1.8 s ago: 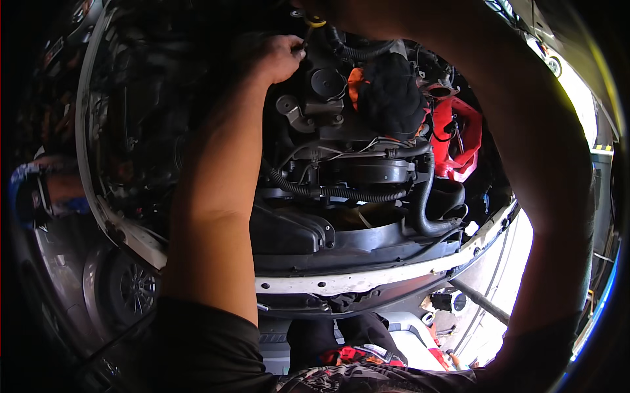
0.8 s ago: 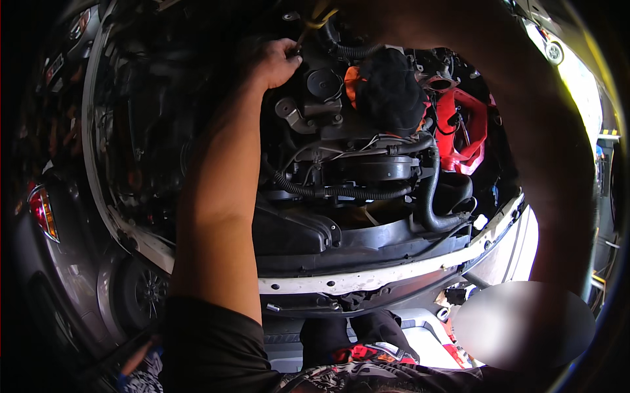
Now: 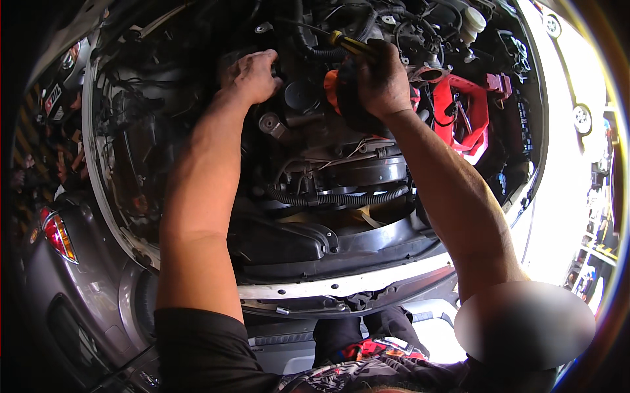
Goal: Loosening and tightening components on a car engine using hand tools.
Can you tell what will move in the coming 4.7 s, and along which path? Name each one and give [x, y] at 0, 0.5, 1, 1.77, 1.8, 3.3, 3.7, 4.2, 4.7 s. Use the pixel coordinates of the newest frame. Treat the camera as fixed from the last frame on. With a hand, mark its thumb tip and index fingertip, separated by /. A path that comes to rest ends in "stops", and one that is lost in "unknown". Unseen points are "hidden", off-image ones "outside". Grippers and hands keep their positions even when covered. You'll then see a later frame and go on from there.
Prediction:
curved black rubber hose: [275, 69] [273, 70] [271, 71] [268, 73] [266, 73] [259, 71] [249, 74] [257, 69] [243, 74]
left hand: [276, 78]/[271, 59] [270, 77]/[271, 64] [269, 75]/[268, 63] [262, 81]/[260, 67] [261, 80]/[259, 66] [241, 79]/[243, 75] [248, 82]/[239, 65] [262, 77]/[252, 64] [267, 101]/[255, 93]

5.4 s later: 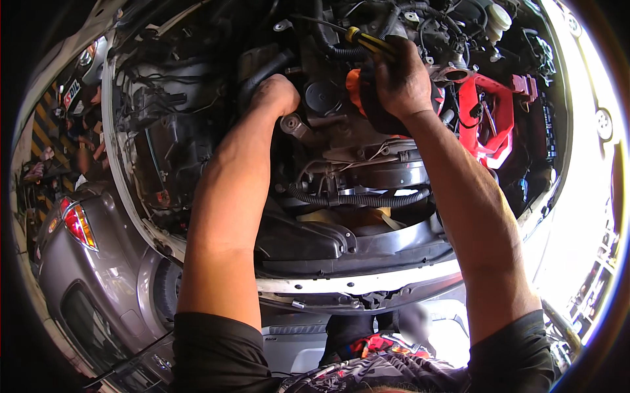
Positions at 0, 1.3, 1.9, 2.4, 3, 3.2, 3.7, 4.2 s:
curved black rubber hose: [262, 73] [262, 73] [293, 54] [248, 97] [265, 85] hidden hidden hidden
small metal hose clamp: hidden [263, 43] [286, 52] [275, 44] [291, 43] [296, 44] hidden hidden
left hand: [283, 102]/[280, 95] [267, 45]/[267, 36] [286, 59]/[287, 44] [272, 56]/[278, 34] [293, 34]/[293, 32] [300, 43]/[298, 39] [301, 51]/[296, 42] [297, 53]/[289, 49]

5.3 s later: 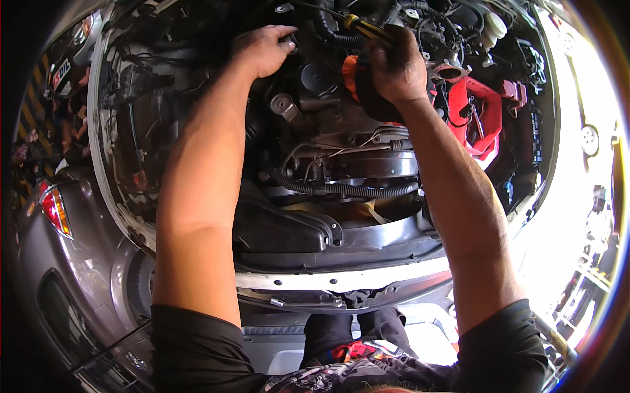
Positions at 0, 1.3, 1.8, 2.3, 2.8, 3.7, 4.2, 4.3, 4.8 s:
yellow and black screwdriver: [357, 24] [261, 26] [254, 31] [254, 35] [260, 30] [281, 22] [274, 22] stops
small metal hose clamp: [292, 41] [302, 46] [303, 49] [304, 49] [304, 47] [304, 47] [298, 50] stops
left hand: [288, 43]/[287, 28] [303, 49]/[301, 29] [302, 49]/[301, 28] [302, 49]/[299, 29] [302, 47]/[301, 28] [302, 46]/[299, 31] stops
right hand: [370, 43]/[384, 29] outside outside [255, 7]/outside [254, 7]/outside outside outside [289, 6]/outside [249, 16]/outside

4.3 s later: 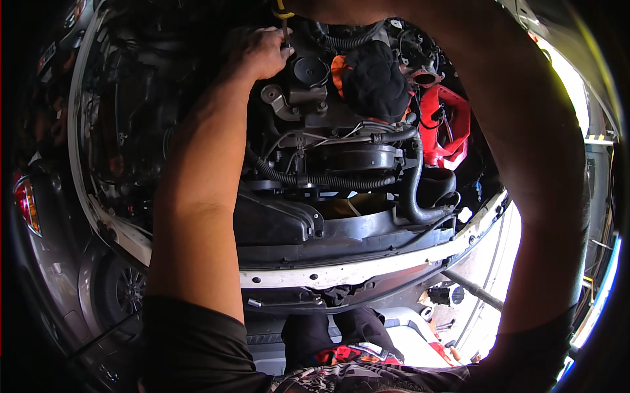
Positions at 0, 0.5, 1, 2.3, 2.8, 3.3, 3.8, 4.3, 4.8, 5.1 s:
yellow and black screwdriver: [283, 14] [290, 10] [287, 17] [287, 22] [292, 16] [300, 28] [292, 27] [298, 17] hidden hidden
right hand: outside outside outside outside outside outside outside [308, 0]/outside [280, 2]/outside [286, 0]/outside

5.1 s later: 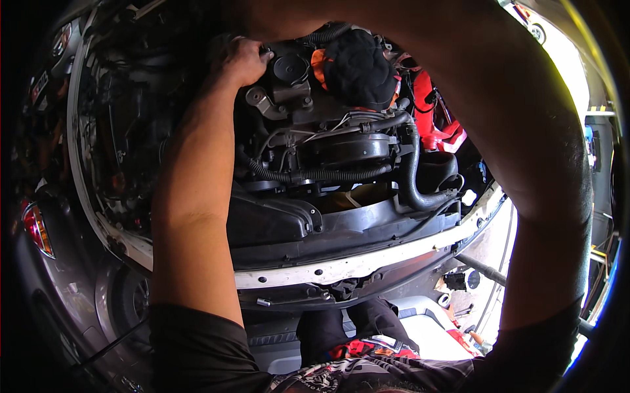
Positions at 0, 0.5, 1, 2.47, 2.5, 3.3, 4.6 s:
yellow and black screwdriver: hidden hidden [267, 33] [339, 29] [340, 29] [336, 28] [350, 18]
left hand: [269, 53]/[261, 36] [267, 51]/[260, 37] [273, 49]/[267, 34] [252, 70]/[238, 72] [251, 70]/[237, 72] [240, 88]/[240, 67] [320, 52]/[297, 10]
right hand: [251, 4]/outside [246, 3]/outside [257, 2]/outside [365, 29]/[377, 38] [365, 29]/[377, 38] [360, 29]/[374, 36] [351, 39]/[357, 32]

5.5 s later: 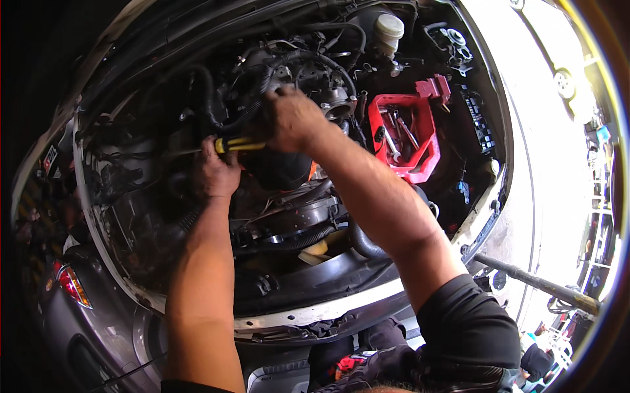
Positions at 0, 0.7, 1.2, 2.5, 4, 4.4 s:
yellow and black screwdriver: [228, 145] [221, 151] [232, 145] [386, 310] stops
left hand: [233, 146]/[215, 136] [226, 151]/[205, 143] [237, 146]/[216, 135] [200, 142]/[188, 133] [216, 135]/[200, 128] [299, 339]/[295, 333]
right hand: [261, 140]/[262, 110] [254, 101]/[246, 94] [249, 106]/[249, 91] [392, 310]/[384, 304] [385, 261]/[381, 252] [380, 288]/[377, 277]

